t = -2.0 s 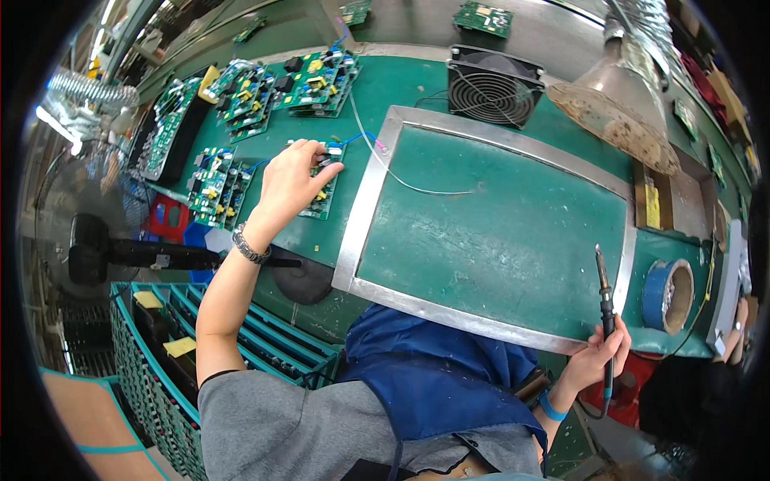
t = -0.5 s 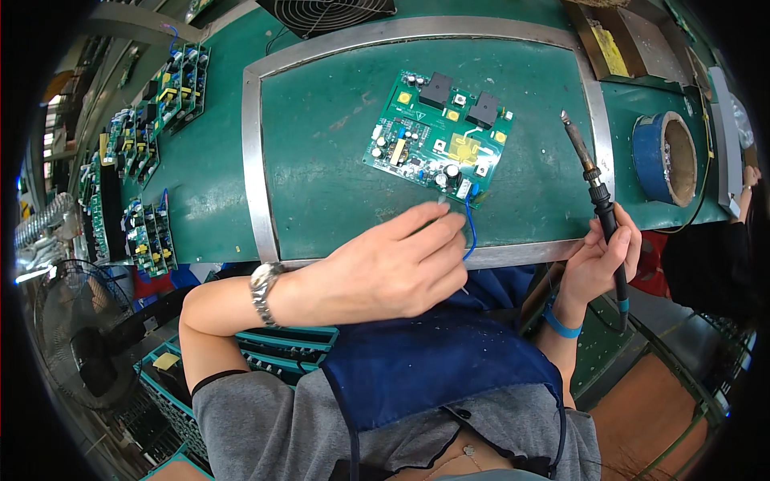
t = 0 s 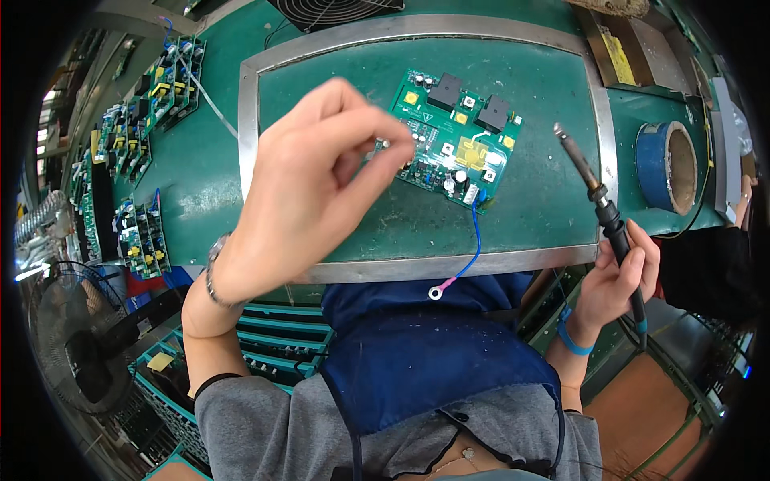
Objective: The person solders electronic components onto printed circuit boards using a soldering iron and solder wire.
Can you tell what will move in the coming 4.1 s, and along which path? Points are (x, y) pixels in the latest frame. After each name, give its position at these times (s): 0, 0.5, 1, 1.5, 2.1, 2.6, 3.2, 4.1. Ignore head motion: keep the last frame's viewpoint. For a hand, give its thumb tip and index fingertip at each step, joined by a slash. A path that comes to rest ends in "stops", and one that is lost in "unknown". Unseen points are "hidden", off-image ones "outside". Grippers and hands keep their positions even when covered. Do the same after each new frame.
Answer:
black soldering iron: (609, 218) (574, 220) (541, 199) (552, 213) (544, 207) (560, 215) (546, 203) (552, 224)
thin silver solder wire: (233, 132) (287, 128) (282, 137) (298, 140) (306, 135) (306, 135) (304, 126) (315, 126)
left hand: (389, 163)/(404, 149) (414, 136)/(432, 119) (406, 138)/(420, 124) (424, 155)/(439, 141) (432, 158)/(452, 141) (432, 160)/(451, 145) (430, 151)/(449, 136) (441, 173)/(461, 155)
right hand: (639, 249)/(628, 220) (613, 243)/(602, 219) (569, 219)/(568, 200) (578, 234)/(576, 216) (570, 226)/(568, 208) (587, 236)/(586, 218) (570, 225)/(569, 206) (573, 242)/(575, 223)

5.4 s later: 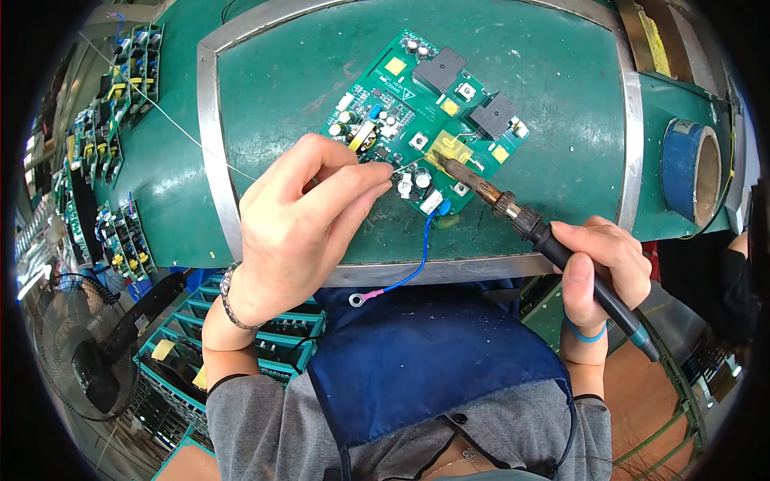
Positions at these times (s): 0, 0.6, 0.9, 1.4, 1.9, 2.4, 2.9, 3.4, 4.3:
black soldering iron: (533, 226) (541, 241) (590, 225) (570, 193) (576, 198) (611, 256) (561, 199) (601, 222) (687, 265)
thin silver solder wire: (229, 165) (224, 169) (249, 174) (264, 167) (246, 162) (250, 157) (265, 157) (235, 149) (206, 94)
green circuit board with blue lead: (428, 123) (428, 123) (428, 123) (428, 123) (428, 123) (428, 123) (428, 123) (428, 123) (409, 108)
left hand: (366, 187)/(381, 168) (366, 189)/(376, 167) (390, 208)/(412, 189) (395, 205)/(427, 185) (381, 197)/(407, 177) (385, 198)/(408, 176) (397, 203)/(430, 182) (377, 192)/(400, 169) (326, 147)/(348, 126)
right hand: (565, 249)/(566, 227) (568, 267)/(569, 241) (631, 251)/(621, 219) (609, 209)/(597, 180) (616, 231)/(607, 194) (638, 285)/(637, 245) (602, 230)/(592, 192) (632, 259)/(629, 216) (681, 266)/(697, 266)

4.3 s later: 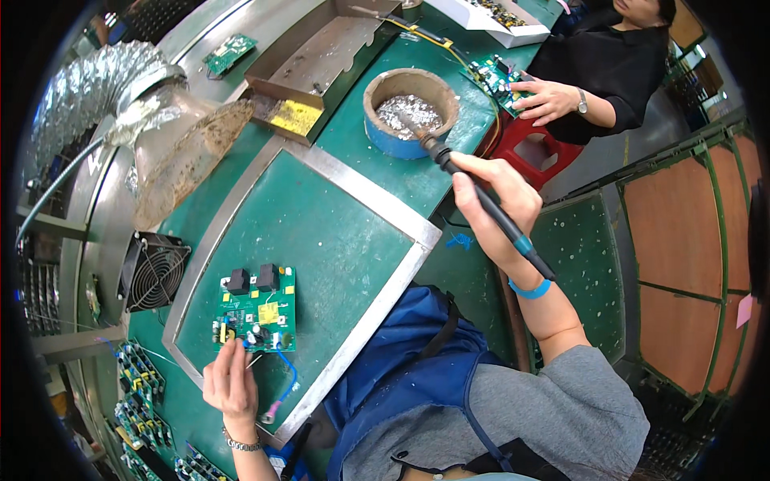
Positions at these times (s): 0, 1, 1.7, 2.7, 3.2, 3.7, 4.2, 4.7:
black soldering iron: (455, 171) (540, 106) (515, 76) (357, 278) (356, 254) (354, 259) (349, 274) (391, 305)
thin silver solder wire: (180, 363) hidden hidden (159, 375) (210, 333) (218, 337) (222, 380) (229, 388)
green circuit board with blue lead: (256, 310) (199, 305) (205, 305) (203, 315) stops
green circuit board with blue lead: (499, 84) (499, 84) (493, 79) (332, 289) (317, 296) (319, 298) (310, 306) (311, 306)
left hand: (243, 355)/(238, 341) (181, 306)/(166, 290) (225, 342)/(171, 301) (224, 342)/(180, 322) (304, 334)/(306, 314) (318, 341)/(313, 323) (333, 380)/(329, 365) (307, 365)/(302, 348)
right hand: (456, 177)/(459, 158) (522, 114)/(531, 100) (496, 92)/(507, 72) (394, 314)/(360, 315) (366, 319)/(355, 284) (364, 322)/(350, 284) (366, 335)/(346, 302) (415, 313)/(406, 288)

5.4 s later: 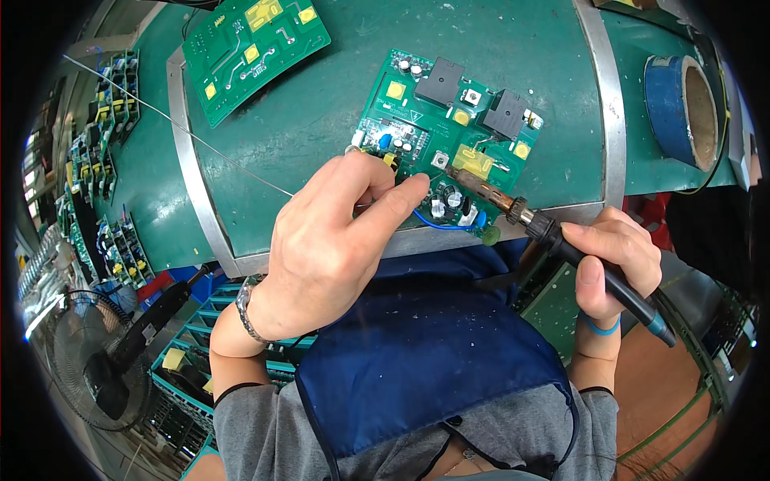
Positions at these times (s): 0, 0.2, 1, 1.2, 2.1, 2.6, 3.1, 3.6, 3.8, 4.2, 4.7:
black soldering iron: (547, 231) (537, 238) (584, 258) (689, 230) (707, 234) (664, 241) (653, 209) (658, 197) (684, 208) (690, 218) (656, 155)
thin silver solder wire: (247, 171) (247, 172) (236, 172) (227, 172) (208, 174) (211, 116) (217, 51) hidden hidden hidden (216, 44)
green circuit board with blue lead: (443, 139) (443, 139) (443, 139) (443, 139) (443, 139) (443, 139) (454, 144) (494, 101) (541, 59) (645, 40) hidden
left hand: (384, 207)/(420, 180) (388, 206)/(421, 179) (383, 208)/(409, 184) (377, 211)/(400, 187) (353, 229)/(361, 201) (363, 220)/(397, 152) (385, 200)/(414, 163) (391, 213)/(398, 97) (398, 46)/(439, 27) unknown
right hand: (576, 256)/(573, 227) (564, 263)/(563, 238) (615, 298)/(613, 259) (703, 288)/(707, 248) (714, 278)/(717, 249) (684, 294)/(684, 247) (674, 245)/(670, 210) (669, 232)/(674, 203) (688, 236)/(693, 218) (694, 239)/(694, 220) (665, 175)/(658, 155)

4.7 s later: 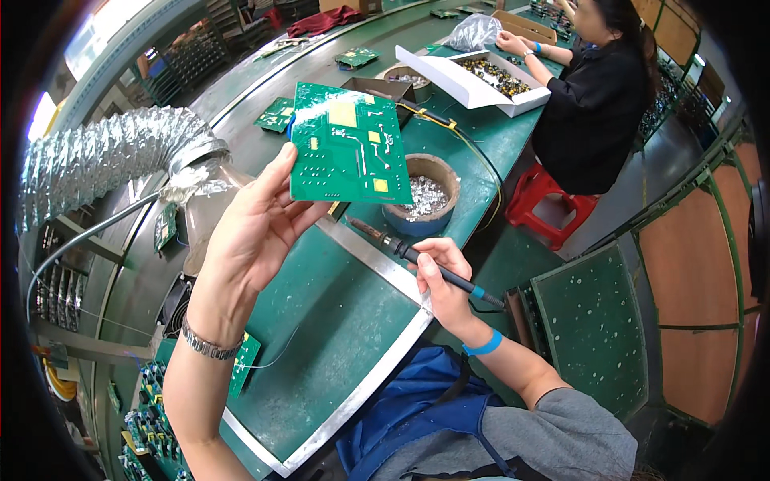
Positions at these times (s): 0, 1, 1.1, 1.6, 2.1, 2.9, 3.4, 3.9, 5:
black soldering iron: (411, 254) (415, 254) (416, 255) (414, 253) (420, 243) (451, 224) (448, 225) (442, 225) (391, 319)
thin silver solder wire: (180, 350) (180, 350) (180, 350) (180, 350) (180, 350) (180, 350) (180, 350) (190, 385) (194, 384)
green circuit board with blue lead: (349, 144) (404, 105) (405, 105) (307, 64) (134, 381) (153, 271) hidden hidden hidden
left hand: (285, 150)/(312, 151) (359, 92)/(376, 107) (360, 93)/(377, 108) (267, 37)/(284, 44) (104, 427)/(113, 395) (142, 282)/(149, 283) (298, 382)/(282, 359) (309, 374)/(304, 362) (269, 359)/(268, 354)
right hand: (423, 255)/(418, 247) (425, 252)/(419, 248) (426, 252)/(419, 249) (430, 250)/(423, 245) (445, 242)/(436, 238) (478, 232)/(468, 229) (472, 229)/(459, 222) (468, 228)/(453, 225) (407, 331)/(409, 305)

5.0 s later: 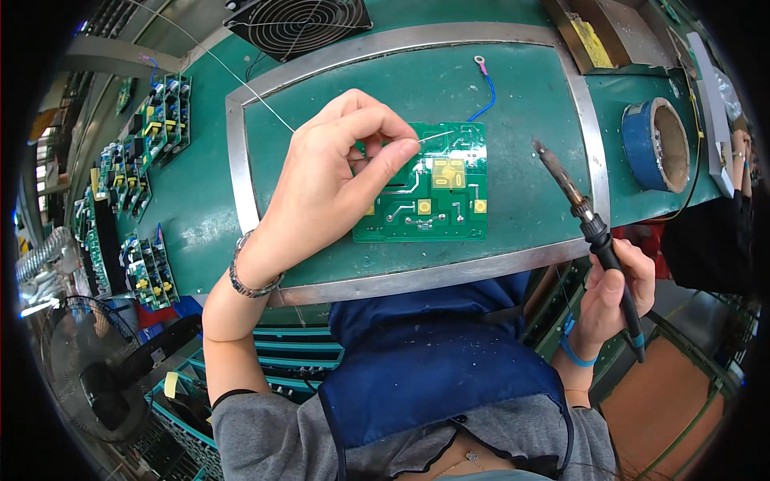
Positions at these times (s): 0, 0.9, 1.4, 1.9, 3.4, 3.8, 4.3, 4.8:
black soldering iron: (598, 237) (576, 202) (555, 195) (546, 204) (579, 239) (554, 251) (525, 249) (501, 237)
thin silver solder wire: (277, 117) (304, 94) (307, 97) (310, 98) (278, 88) (270, 233) (281, 207) (289, 203)
left hand: (404, 149)/(405, 139) (428, 132)/(421, 125) (433, 132)/(421, 128) (432, 134)/(425, 128) (413, 100)/(403, 94) (411, 315)/(426, 303) (369, 210)/(373, 197) (380, 201)/(383, 191)
right hand: (619, 275)/(618, 241) (613, 217)/(607, 206) (593, 204)/(587, 197) (567, 227)/(578, 205) (614, 269)/(610, 244) (583, 288)/(589, 253) (546, 279)/(561, 249) (517, 266)/(533, 240)

